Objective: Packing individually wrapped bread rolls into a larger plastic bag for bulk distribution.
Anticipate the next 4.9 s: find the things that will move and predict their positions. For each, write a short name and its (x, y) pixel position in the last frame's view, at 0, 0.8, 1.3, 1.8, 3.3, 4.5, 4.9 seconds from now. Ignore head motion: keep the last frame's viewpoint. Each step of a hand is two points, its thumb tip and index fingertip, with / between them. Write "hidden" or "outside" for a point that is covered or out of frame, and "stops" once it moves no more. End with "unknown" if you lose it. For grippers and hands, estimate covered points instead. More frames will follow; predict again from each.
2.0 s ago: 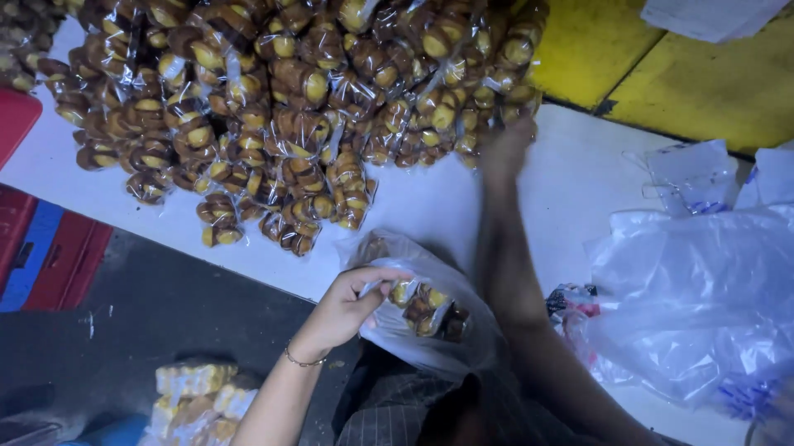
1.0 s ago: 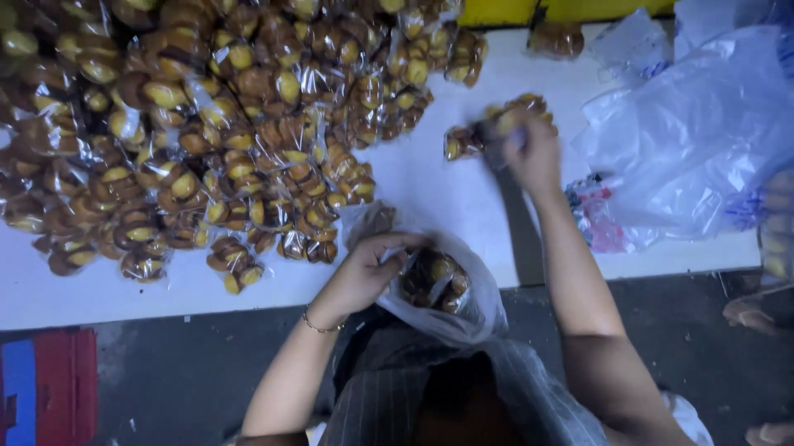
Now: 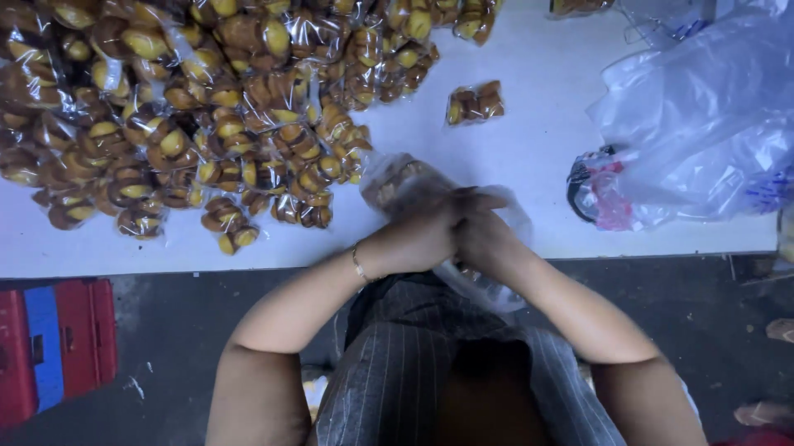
translucent plastic bag: (447, 229) (477, 244) (454, 234) (469, 223) (526, 223) (551, 206) (544, 220)
wrapped bread roll pack: (476, 103) (537, 236) (453, 166) hidden hidden hidden hidden
left hand: (477, 222)/(512, 199) (518, 208)/(554, 179) (455, 139)/(476, 113) (480, 94)/(508, 111) (461, 173)/(463, 152) (471, 172)/(462, 181) (482, 178)/(469, 198)
right hand: (446, 261)/(438, 229) (542, 239)/(553, 235) (447, 146)/(442, 150) (457, 183)/(462, 162) (511, 192)/(511, 179) (515, 238)/(504, 241) (488, 206)/(481, 217)

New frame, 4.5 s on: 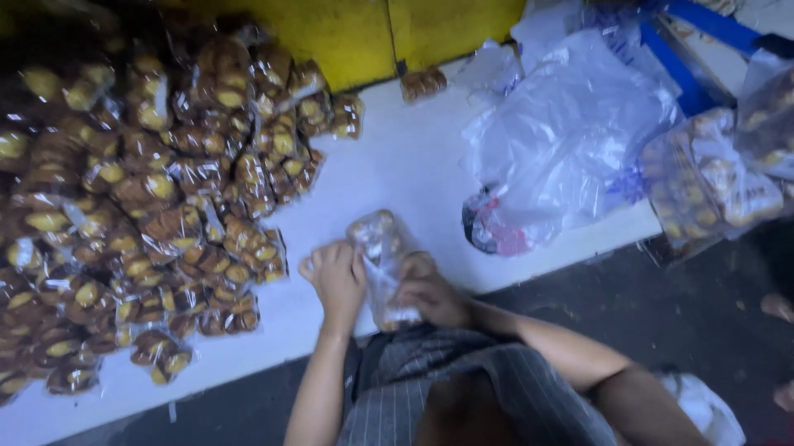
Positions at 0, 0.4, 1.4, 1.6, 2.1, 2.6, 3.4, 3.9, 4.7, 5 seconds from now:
translucent plastic bag: (390, 266) (384, 268) (394, 274) (382, 268) (412, 278) (669, 192) (632, 176) stops
translucent plastic bag: hidden hidden hidden hidden hidden (543, 165) (362, 251) (347, 254) (429, 270) (384, 271)
left hand: (358, 250)/(356, 259) (355, 255)/(354, 274) (377, 272)/(371, 277) (362, 283)/(366, 283) (377, 281)/(380, 269) (490, 187)/(494, 167) (250, 254)/(245, 246) (214, 223)/(209, 217) (446, 290)/(452, 286) (283, 274)/(287, 270)
right hand: (398, 297)/(395, 303) (371, 276)/(370, 287) (378, 273)/(379, 259) (372, 276)/(371, 273) (439, 272)/(445, 272) (719, 182)/(734, 190) (407, 184)/(409, 190) (470, 232)/(471, 224) (469, 265)/(467, 272) (458, 214)/(469, 213)

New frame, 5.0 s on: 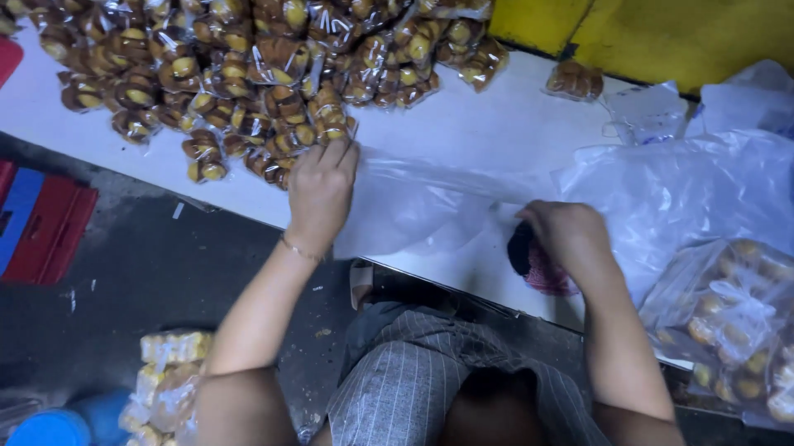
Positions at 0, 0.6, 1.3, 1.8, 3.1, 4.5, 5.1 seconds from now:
translucent plastic bag: (428, 211) (372, 184) (432, 179) (413, 150) (407, 196) (388, 231) (391, 185)
wrapped bread roll pack: (483, 62) (483, 62) (483, 62) (483, 62) (483, 62) (473, 198) hidden
left hand: (350, 149)/(355, 149) (300, 164)/(315, 142) (369, 168)/(380, 141) (393, 211)/(391, 215) (367, 186)/(369, 188) (370, 188)/(387, 187) (401, 183)/(392, 193)
right hand: (526, 211)/(535, 219) (474, 184)/(455, 156) (449, 257)/(453, 267) (412, 168)/(414, 141) (453, 165)/(455, 135) (451, 193)/(481, 174) (365, 223)/(388, 217)

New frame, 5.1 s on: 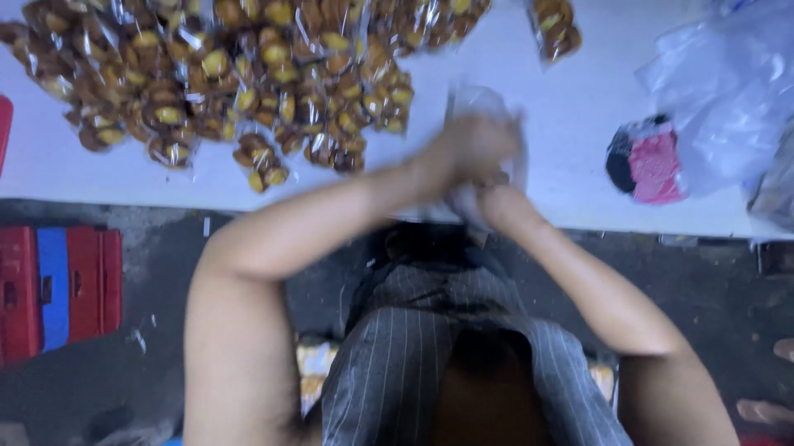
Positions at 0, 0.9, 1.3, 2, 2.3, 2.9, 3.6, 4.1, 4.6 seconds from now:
translucent plastic bag: (484, 149) (464, 158) (484, 153) (363, 218) (313, 260) (533, 190) (526, 176) (481, 189) (463, 194)
wrapped bread roll pack: (555, 27) outside (571, 56) hidden hidden hidden hidden hidden hidden
wrapped bread roll pack: (391, 102) (391, 102) (391, 102) (391, 102) (385, 99) (608, 150) hidden hidden hidden
wrapped bread roll pack: hidden hidden hidden hidden hidden (469, 116) (469, 116) (447, 120) (379, 86)
left hand: (513, 145)/(502, 159) (449, 185)/(446, 186) (481, 139)/(495, 134) (364, 214)/(402, 204) (262, 253)/(301, 220) (519, 182)/(555, 151) (468, 150)/(484, 125) (435, 212)/(447, 203) (425, 215)/(449, 211)
right hand: (457, 197)/(472, 183) (545, 9)/outside (533, 115)/(533, 77) (372, 229)/(359, 213) (357, 138)/(356, 101) (608, 187)/(641, 135) (510, 184)/(509, 181) (434, 127)/(447, 105) (386, 92)/(375, 54)

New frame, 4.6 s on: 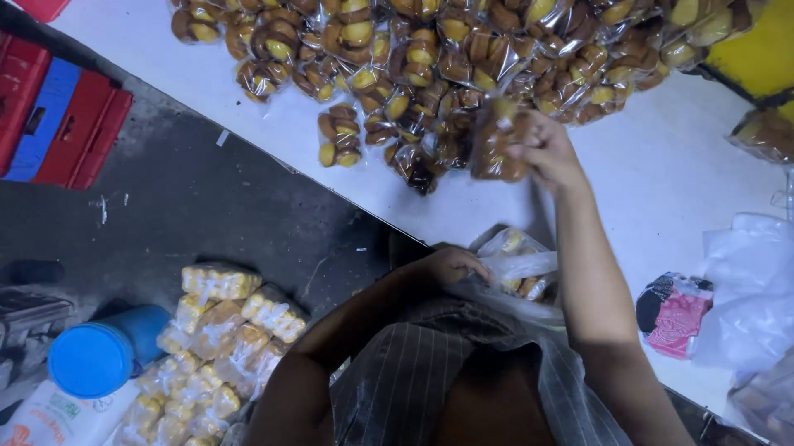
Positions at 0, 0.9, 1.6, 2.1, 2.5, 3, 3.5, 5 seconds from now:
translucent plastic bag: (515, 270) (545, 293) (615, 319) (504, 419) (331, 366) (278, 306) (292, 315) (543, 262)
wrapped bread roll pack: (500, 139) (580, 216) (592, 306) hidden hidden hidden hidden hidden
wrapped bread roll pack: hidden (478, 175) (478, 175) (478, 175) (478, 175) (492, 180) (466, 282) hidden
wrapped bread roll pack: hidden hidden hidden (517, 207) (522, 176) (512, 164) (456, 236) (524, 235)
left hand: (469, 268)/(494, 277) (496, 273)/(515, 270) (601, 252)/(605, 240) (454, 377)/(462, 346) (275, 331)/(272, 298) (218, 264)/(215, 229) (283, 270)/(283, 230) (521, 173)/(529, 142)
right hand: (505, 150)/(514, 108) (572, 238)/(583, 195) (580, 347)/(558, 310) (512, 211)/(498, 204) (503, 199)/(552, 133) (502, 181)/(531, 150) (413, 241)/(420, 208) (518, 197)/(505, 207)

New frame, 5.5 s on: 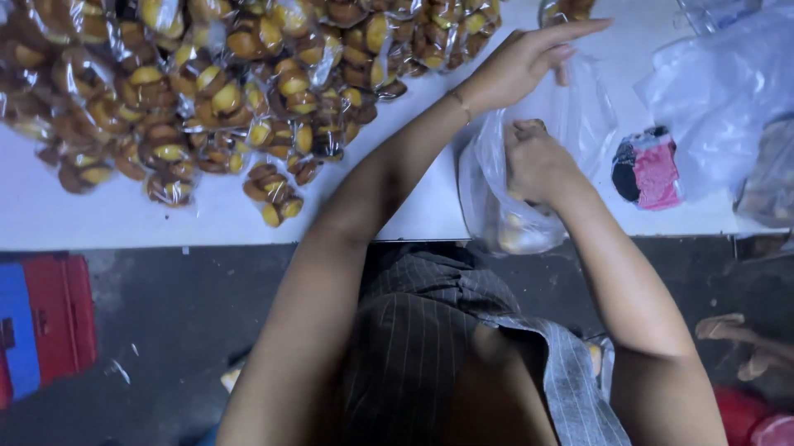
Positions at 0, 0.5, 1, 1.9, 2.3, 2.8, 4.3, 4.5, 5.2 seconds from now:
translucent plastic bag: (527, 167) (515, 192) (530, 185) (538, 192) (545, 199) (526, 196) (528, 207) (528, 205) (525, 195)
left hand: (574, 50)/(608, 25) (451, 180)/(458, 180) (478, 188)/(463, 179) (536, 143)/(541, 148) (534, 166)/(527, 168) (510, 151)/(497, 157) (532, 206)/(540, 196) (532, 210)/(538, 198) (504, 203)/(492, 202)
right hand: (518, 175)/(508, 144) (600, 166)/(605, 188) (611, 137)/(582, 168) (552, 177)/(546, 174) (538, 198)/(554, 123) (578, 223)/(563, 235) (564, 181)/(551, 180) (540, 211)/(547, 199) (545, 198)/(549, 202)

